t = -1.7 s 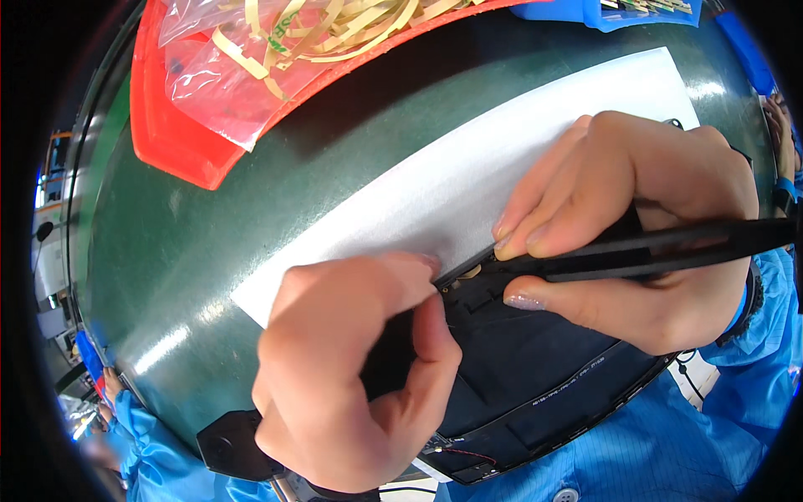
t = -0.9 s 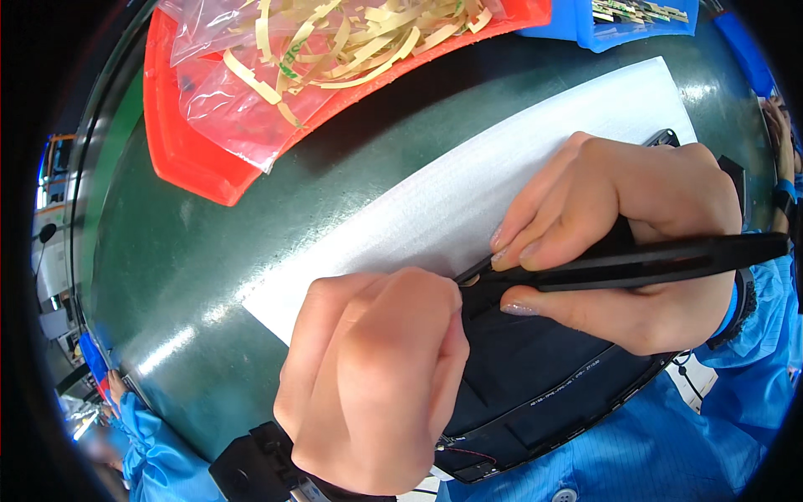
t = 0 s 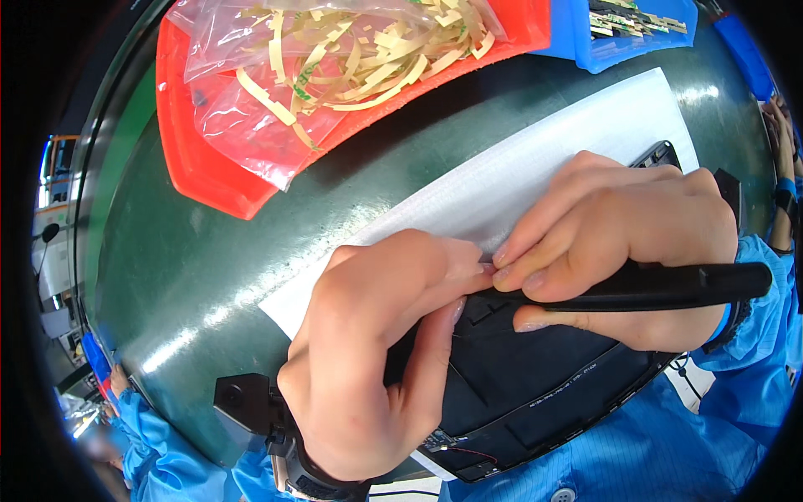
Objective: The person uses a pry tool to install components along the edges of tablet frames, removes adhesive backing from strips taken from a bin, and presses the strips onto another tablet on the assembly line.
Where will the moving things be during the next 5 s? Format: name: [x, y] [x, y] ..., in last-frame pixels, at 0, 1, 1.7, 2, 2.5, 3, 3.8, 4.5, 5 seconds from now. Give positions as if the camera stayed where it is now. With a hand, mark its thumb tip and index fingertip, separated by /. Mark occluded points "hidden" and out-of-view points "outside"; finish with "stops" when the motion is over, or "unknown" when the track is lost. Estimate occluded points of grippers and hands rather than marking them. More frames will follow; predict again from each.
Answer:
black tweezers: [634, 289] [643, 397] [522, 362] [485, 358] [583, 280] [595, 272] [618, 283] [620, 272] [629, 274]
black tablet frame: [533, 358] [557, 412] [420, 384] [388, 389] [488, 347] [496, 337] [504, 332] [513, 331] [527, 327]
left hand: [428, 299]/[420, 228] [491, 348]/[577, 309] [324, 342]/[338, 335] [222, 328]/[187, 308] unknown
right hand: [528, 324]/[558, 293] [575, 385]/[577, 354] [433, 352]/[444, 343] [404, 355]/[408, 346] [494, 305]/[517, 282] [512, 296]/[536, 271] [525, 308]/[560, 279] [524, 300]/[557, 268] [532, 302]/[560, 265]

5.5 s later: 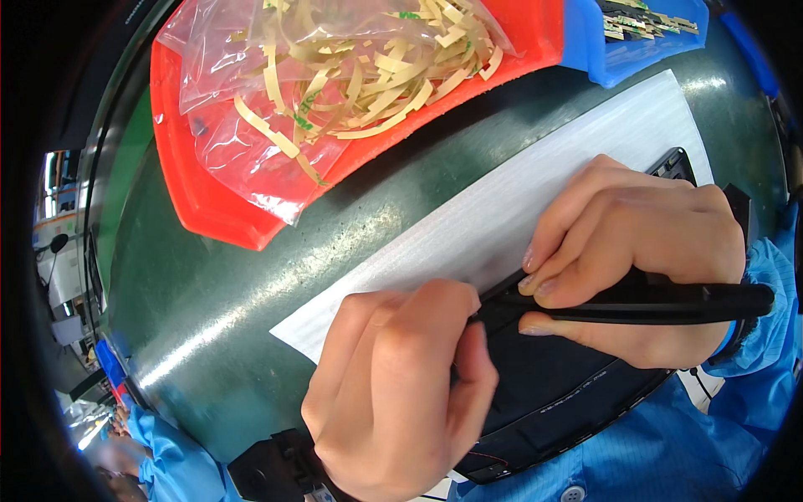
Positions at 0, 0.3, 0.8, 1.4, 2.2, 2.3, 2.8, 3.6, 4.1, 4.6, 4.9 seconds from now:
black tweezers: [640, 302] [688, 285] [674, 299] [664, 246] [675, 284] [679, 284] [666, 299] [668, 329] [663, 351] [670, 324] [681, 280]
black tablet frame: [540, 358] [570, 357] [552, 365] [551, 377] [545, 369] [542, 367] [538, 378] [538, 378] [549, 384] [559, 368] [574, 409]
left hand: [444, 325]/[431, 290] [477, 302]/[469, 260] [452, 305]/[452, 273] [430, 318]/[414, 304] [401, 359]/[354, 344] [401, 357]/[353, 337] [399, 376]/[397, 386] [461, 392]/[469, 417] [458, 404]/[462, 425] [457, 389]/[474, 389] [418, 396]/[439, 406]
right hand: [540, 324]/[568, 295] [570, 315]/[607, 273] [545, 319]/[583, 278] [544, 302]/[570, 249] [559, 322]/[595, 276] [564, 322]/[600, 276] [546, 345]/[575, 296] [533, 371]/[562, 328] [541, 377]/[557, 344] [550, 362]/[564, 317] [554, 342]/[577, 303]

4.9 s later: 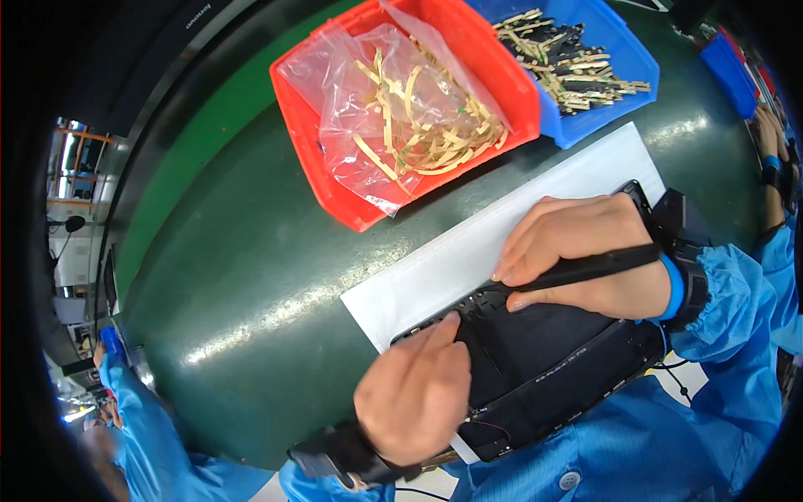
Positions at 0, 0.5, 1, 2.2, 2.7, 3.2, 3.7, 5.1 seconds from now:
black tweezers: [580, 269] [694, 192] [656, 251] [630, 44] [590, 58] [480, 87] [643, 24] hidden
black tablet frame: [533, 349] [567, 333] [562, 321] [264, 54] [262, 38] outside stops
white foam sheet: [470, 260] [504, 230] [522, 212] outside [300, 1] outside stops
left hand: [440, 354]/[455, 346] [409, 315]/[388, 285] [406, 426]/[372, 358] [201, 112]/[211, 110] [217, 106]/[233, 100] [162, 115]/[194, 99] [443, 28]/outside unknown
right hand: [515, 302]/[523, 279] [673, 196]/[642, 208] [642, 287]/[650, 271] [622, 57]/[618, 56] [592, 69]/[581, 58] [514, 109]/[505, 91] [627, 67]/[608, 66] unknown

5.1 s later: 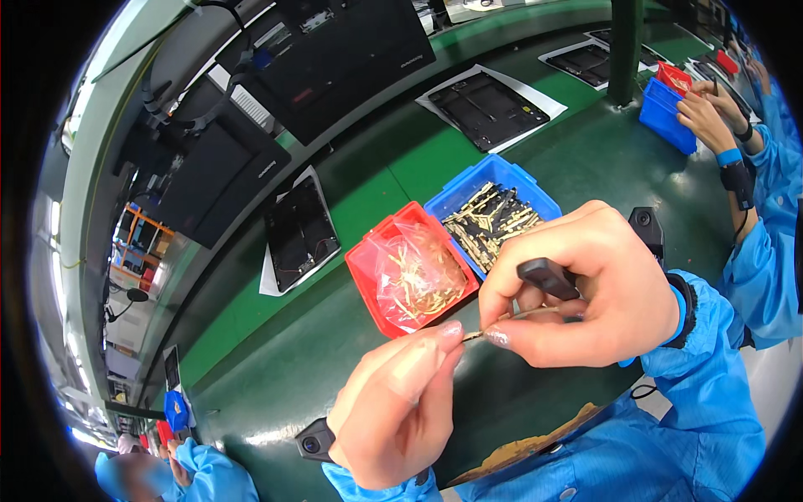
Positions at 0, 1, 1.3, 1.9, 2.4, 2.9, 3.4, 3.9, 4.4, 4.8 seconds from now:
black tweezers: [550, 279] [579, 285] [583, 286] [577, 325] [574, 353] [567, 343] [554, 362] [532, 291] [514, 220] [515, 219]
black adhesive strip with yellow backing: [502, 324] [471, 337] [463, 337] [475, 343] [458, 350] [471, 352] [475, 333] [455, 309] [462, 258] [461, 257]
left hand: [447, 346]/[410, 335] [441, 350]/[358, 368] [446, 351]/[361, 371] [464, 347]/[429, 355] [458, 349]/[416, 367] [458, 339]/[420, 381] [461, 341]/[424, 384] [404, 287]/[349, 272] [401, 266]/[379, 251] [396, 260]/[381, 242]
right hand: [503, 335]/[492, 321] [504, 330]/[480, 310] [503, 335]/[481, 320] [493, 347]/[481, 335] [502, 338]/[483, 333] [495, 341]/[486, 334] [496, 335]/[478, 323] [489, 289]/[471, 282] [481, 230]/[492, 236] [483, 228]/[484, 232]

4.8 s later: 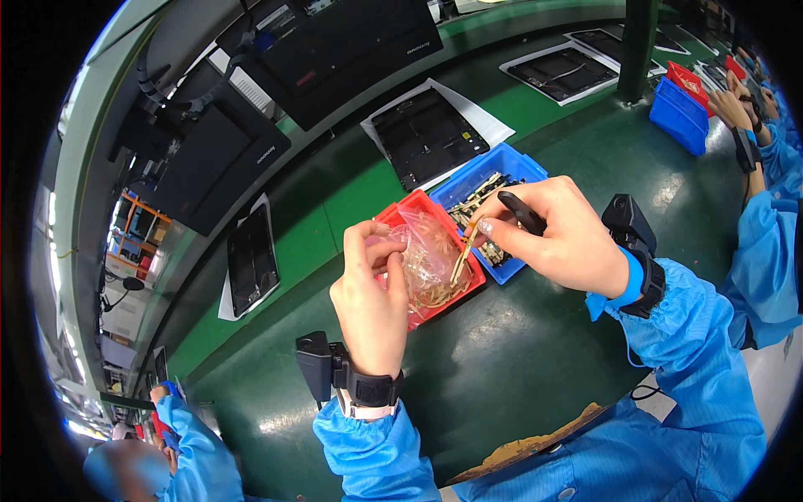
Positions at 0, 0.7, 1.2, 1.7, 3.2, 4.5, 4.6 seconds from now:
black tweezers: [523, 213] [524, 234] [527, 241] [545, 241] [502, 302] [542, 378] [544, 375]
black adhesive strip with yellow backing: [465, 251] [467, 271] [457, 262] [469, 254] [446, 255] [464, 294] [466, 295]
left hand: [395, 252]/[380, 232] [457, 299]/[431, 254] [453, 288]/[402, 240] [460, 311]/[394, 277] [414, 281]/[378, 250] [472, 319]/[393, 303] [472, 320]/[396, 303]
right hand: [490, 222]/[490, 225] [486, 243]/[482, 242] [477, 301]/[473, 287] [485, 292]/[484, 288] [500, 254]/[490, 241] [513, 317]/[498, 286] [511, 317]/[500, 289]

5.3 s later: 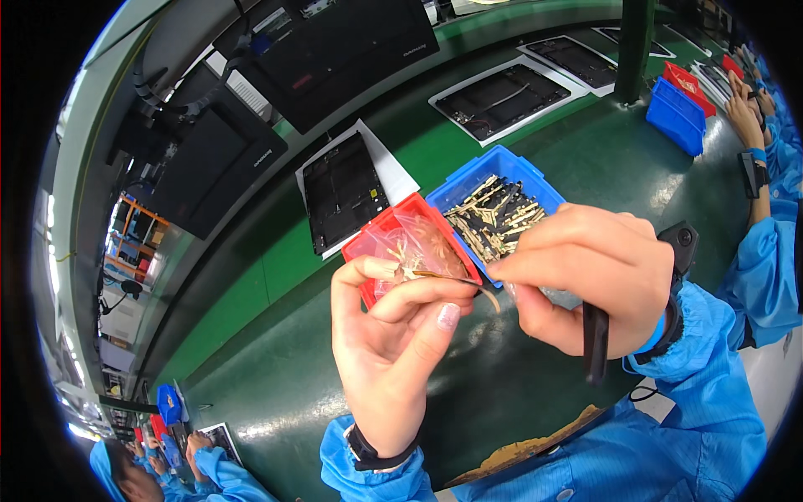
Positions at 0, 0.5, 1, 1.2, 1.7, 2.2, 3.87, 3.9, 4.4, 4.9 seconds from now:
black tweezers: [595, 339] [576, 359] [648, 260] [639, 291] [645, 305] [635, 304] [717, 71] [727, 72] [724, 75] [738, 80]
black adhesive strip with yellow backing: [452, 279] [414, 294] [455, 349] [466, 359] [484, 377] [478, 369] [649, 36] [668, 36] [672, 46] [689, 46]
small yellow backing scrap: [400, 272] [355, 269] [366, 331] [374, 341] [400, 352] [397, 346] hidden hidden hidden hidden
black tablet frame: [573, 61] [573, 61] [573, 61] [573, 61] [573, 61] [573, 61] [573, 61] [573, 61] [609, 31] [669, 8]
white foam sheet: [597, 90] [597, 90] [597, 90] [597, 90] [597, 90] [597, 90] [597, 90] [597, 90] [632, 61] [691, 31]
left hand: [448, 308]/[383, 264] [403, 309]/[344, 260] [466, 352]/[340, 310] [476, 366]/[331, 311] [501, 386]/[387, 336] [488, 357]/[369, 342] [507, 106]/[504, 108] [499, 107]/[494, 107] [494, 106]/[486, 109] [512, 63]/[508, 58]
right hand: [521, 276]/[498, 260] [505, 316]/[481, 300] [753, 151]/[606, 257] [578, 368]/[587, 298] [565, 375]/[597, 327] [555, 363]/[578, 321] [705, 67]/[712, 56] [706, 66]/[713, 56] [706, 70]/[710, 63] [723, 72]/[725, 66]

